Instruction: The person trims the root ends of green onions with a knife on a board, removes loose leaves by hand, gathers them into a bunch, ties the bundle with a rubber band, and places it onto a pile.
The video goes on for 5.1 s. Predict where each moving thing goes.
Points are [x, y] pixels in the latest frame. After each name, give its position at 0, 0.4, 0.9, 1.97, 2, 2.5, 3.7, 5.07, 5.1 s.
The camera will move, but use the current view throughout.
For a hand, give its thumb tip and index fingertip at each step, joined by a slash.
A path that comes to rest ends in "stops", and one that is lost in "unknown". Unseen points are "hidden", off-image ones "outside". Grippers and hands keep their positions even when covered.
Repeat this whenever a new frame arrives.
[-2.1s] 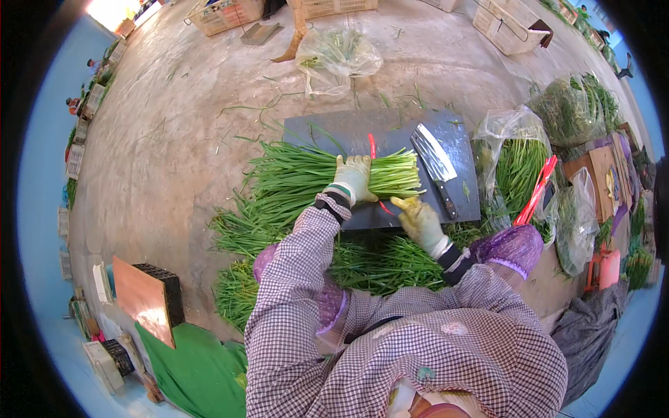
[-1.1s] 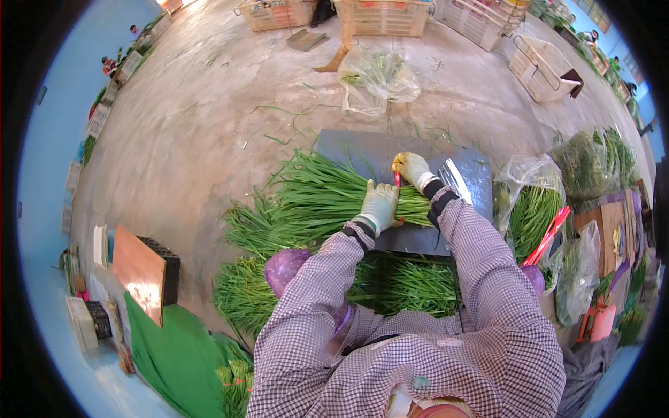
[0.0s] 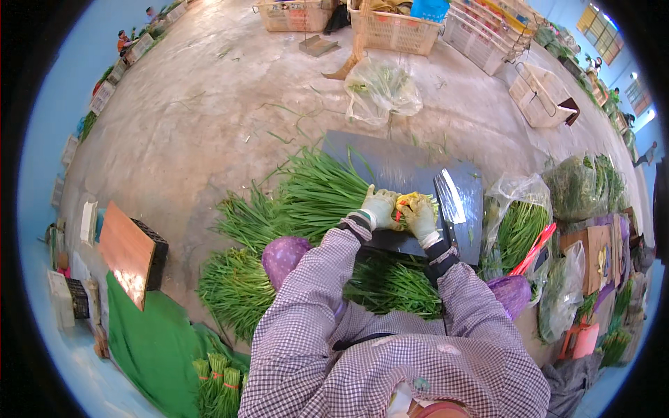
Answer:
left hand: [400, 227]/[399, 196] [399, 219]/[396, 201] [405, 210]/[397, 192] [395, 199]/[395, 198] [394, 198]/[394, 196] [395, 195]/[390, 188] [396, 212]/[396, 205] [268, 149]/[266, 151] [256, 146]/[254, 149]

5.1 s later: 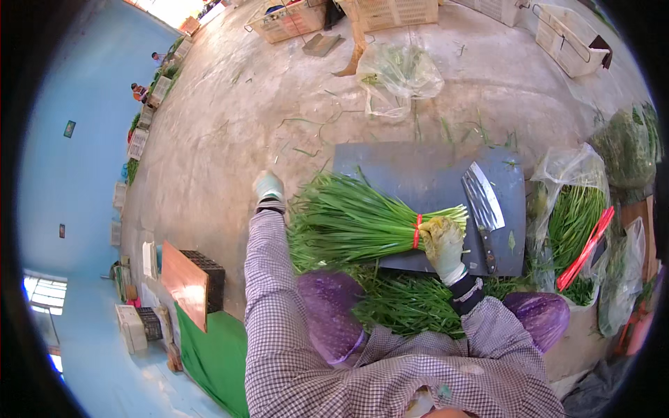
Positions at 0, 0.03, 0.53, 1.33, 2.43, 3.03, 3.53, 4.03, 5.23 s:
thick bundle of green onions: [374, 224] [373, 223] [377, 224] [380, 215] [367, 213] [368, 219] [365, 218] [368, 228] [363, 245]
red tie band: [417, 231] [417, 231] [418, 232] hidden [387, 203] [385, 206] [384, 204] hidden [389, 235]
cleaver with dark handle: [484, 209] [484, 209] [484, 209] [480, 202] [442, 235] [439, 209] [433, 212] [435, 230] [429, 236]
left hand: [285, 176]/[285, 178] [273, 176]/[272, 179] [312, 173]/[312, 177] [439, 248]/[445, 201] [426, 230]/[420, 205] [426, 229]/[419, 207] [422, 229]/[417, 206] [411, 253]/[414, 207] [418, 267]/[414, 231]
right hand: [423, 232]/[425, 228] [424, 232]/[425, 228] [424, 233]/[426, 229] [468, 241]/[488, 212] [441, 252]/[451, 251] [439, 237]/[447, 235] [439, 242]/[441, 244] [441, 248]/[449, 247] [430, 259]/[441, 256]

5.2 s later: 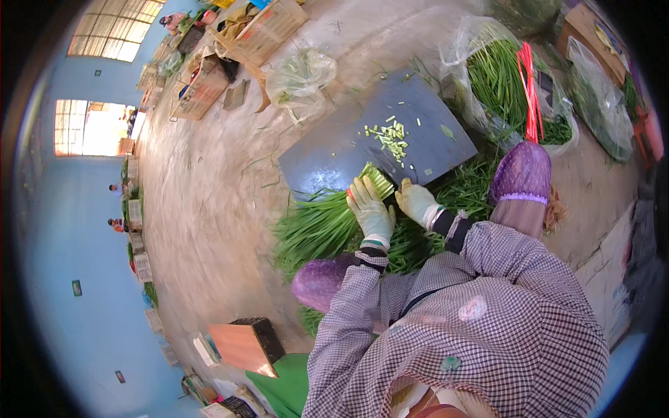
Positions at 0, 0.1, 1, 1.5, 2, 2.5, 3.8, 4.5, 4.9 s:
thick bundle of green onions: [334, 214] [335, 216] [331, 218] [334, 220] [336, 220] [338, 224] [300, 234] [342, 413] [390, 404]
red tie band: [349, 194] [351, 194] [353, 192] [354, 191] [357, 195] [360, 200] [329, 230] [341, 401] [390, 394]
cleaver with dark handle: [387, 178] [391, 170] [393, 131] [387, 130] stops
left hand: [392, 206]/[364, 179] [394, 207]/[365, 180] [376, 210]/[344, 189] [381, 212]/[350, 190] [384, 213]/[356, 190] [388, 218]/[363, 195] [318, 238]/[331, 225] [343, 410]/[339, 394] [390, 391]/[397, 387]
right hand: [397, 193]/[406, 186] [401, 177]/[407, 171] [427, 175]/[434, 166] [365, 150]/[366, 150] [372, 171]/[371, 164] [412, 138]/[411, 132] [386, 171]/[386, 182] [384, 168]/[388, 174] [385, 159]/[389, 163]

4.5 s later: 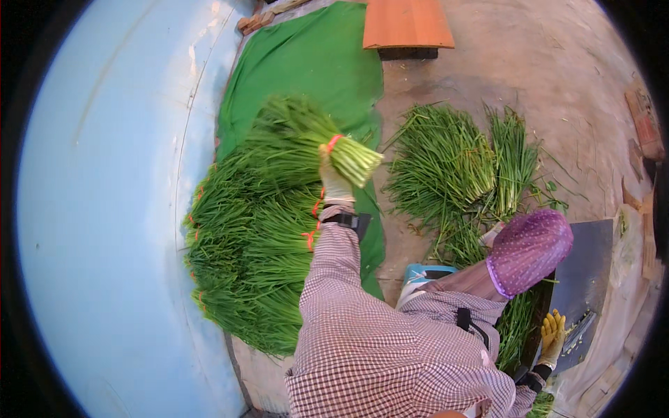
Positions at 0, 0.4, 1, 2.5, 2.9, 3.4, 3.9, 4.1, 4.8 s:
thick bundle of green onions: [308, 141] [288, 178] [293, 179] hidden hidden hidden hidden hidden hidden
red tie band: [332, 144] [302, 180] [308, 182] hidden hidden hidden hidden hidden hidden
cleaver with dark handle: [577, 328] [577, 328] [577, 328] [572, 324] [576, 364] [570, 385] [571, 380] [575, 373] [569, 355]
left hand: [318, 148]/[341, 141] [309, 185]/[310, 191] [318, 181]/[319, 186] [600, 241]/[601, 236] [581, 314]/[596, 304] [570, 340]/[585, 340] [516, 366]/[519, 374] [583, 284]/[598, 268] [471, 314]/[485, 326]
right hand: [566, 318]/[557, 310] [568, 318]/[560, 312] [563, 341]/[558, 335] [553, 338]/[561, 339] [553, 380]/[558, 381] [551, 396]/[555, 397] [552, 394]/[556, 395] [554, 390]/[558, 391] [561, 362]/[567, 365]

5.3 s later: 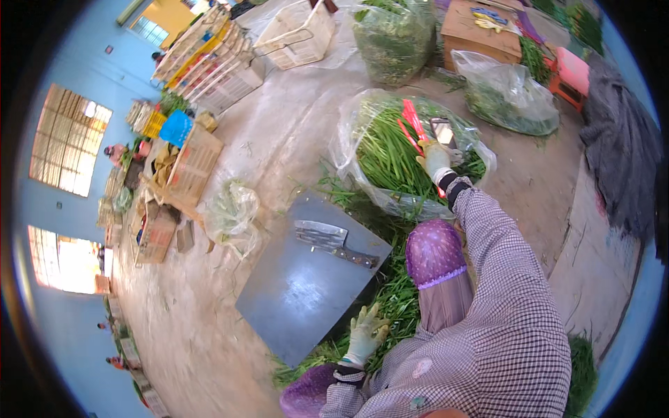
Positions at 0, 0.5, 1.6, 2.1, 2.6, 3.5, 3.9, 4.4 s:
red tie band: [418, 141] [332, 239] [255, 337] [274, 315] stops
loose handful of green onions: hidden [292, 378] [292, 378] [306, 367] [303, 366] [298, 393] [303, 359] [295, 378]
left hand: [386, 328]/[384, 314] [357, 310]/[322, 295] [256, 356]/[251, 351] [324, 356]/[335, 365] [326, 353]/[330, 365] [312, 381]/[311, 375] [322, 335]/[329, 348] [303, 371]/[302, 367]
right hand: [416, 155]/[419, 145] [332, 242]/[330, 236] [287, 337]/[287, 338] [324, 287]/[302, 291] [332, 304]/[319, 308] [306, 322]/[294, 329] [331, 313]/[316, 318] [327, 317]/[310, 323]

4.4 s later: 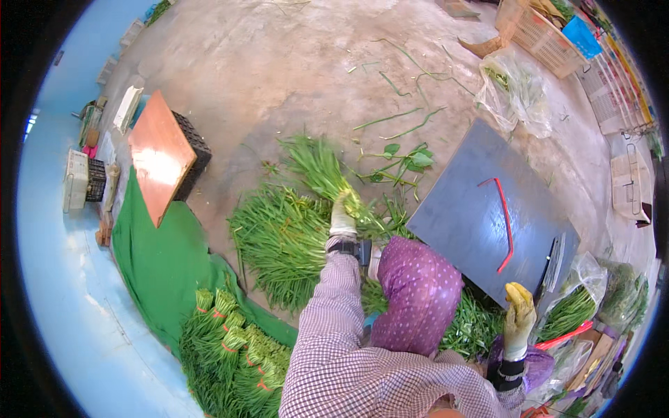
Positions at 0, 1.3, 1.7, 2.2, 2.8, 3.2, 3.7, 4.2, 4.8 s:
loose handful of green onions: [326, 178] [459, 120] [577, 291] [640, 301] [596, 312] [590, 331] [574, 339] [393, 256] [406, 279]
left hand: [346, 194]/[348, 188] [487, 253]/[494, 229] [496, 343]/[512, 314] [599, 360]/[627, 316] [584, 328]/[621, 299] [594, 349]/[626, 279] [549, 366]/[568, 339] [438, 281]/[438, 216] [416, 306]/[452, 248]
right hand: [513, 306]/[510, 287] [521, 292]/[526, 240] [561, 315]/[557, 290] [594, 332]/[617, 305] [586, 314]/[610, 288] [590, 320]/[599, 305] [553, 375]/[591, 355] [416, 323]/[427, 296] [468, 303]/[475, 304]

